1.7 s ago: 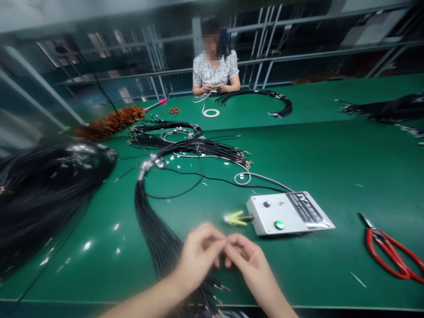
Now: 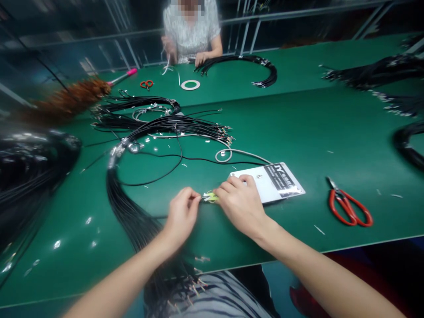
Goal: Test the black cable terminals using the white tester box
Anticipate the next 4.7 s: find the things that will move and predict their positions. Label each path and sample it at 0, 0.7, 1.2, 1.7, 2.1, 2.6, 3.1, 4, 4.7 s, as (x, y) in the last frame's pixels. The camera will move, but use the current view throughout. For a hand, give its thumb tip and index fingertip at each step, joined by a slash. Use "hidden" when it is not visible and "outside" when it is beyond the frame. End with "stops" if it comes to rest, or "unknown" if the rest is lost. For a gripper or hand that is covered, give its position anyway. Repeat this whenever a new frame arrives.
black cable with terminal: (198, 199) (201, 198) (199, 199) (167, 155) (168, 180) stops
black cable with terminal: hidden hidden hidden hidden (202, 239) (198, 230) (197, 227) (193, 226) (186, 225)
left hand: (199, 196)/(200, 203) (201, 196)/(202, 202) (197, 198)/(198, 204) (163, 138)/(160, 139) (200, 244)/(204, 240) (195, 231)/(200, 239) (193, 229)/(197, 237) (189, 227)/(194, 237) (187, 226)/(188, 237)
right hand: (218, 192)/(219, 196) (233, 199)/(229, 191) (258, 210)/(255, 213) (216, 257)/(213, 252) (212, 237)/(210, 244) (205, 226)/(207, 228) (207, 223)/(203, 226) (201, 221)/(197, 224) (188, 223)/(188, 223)

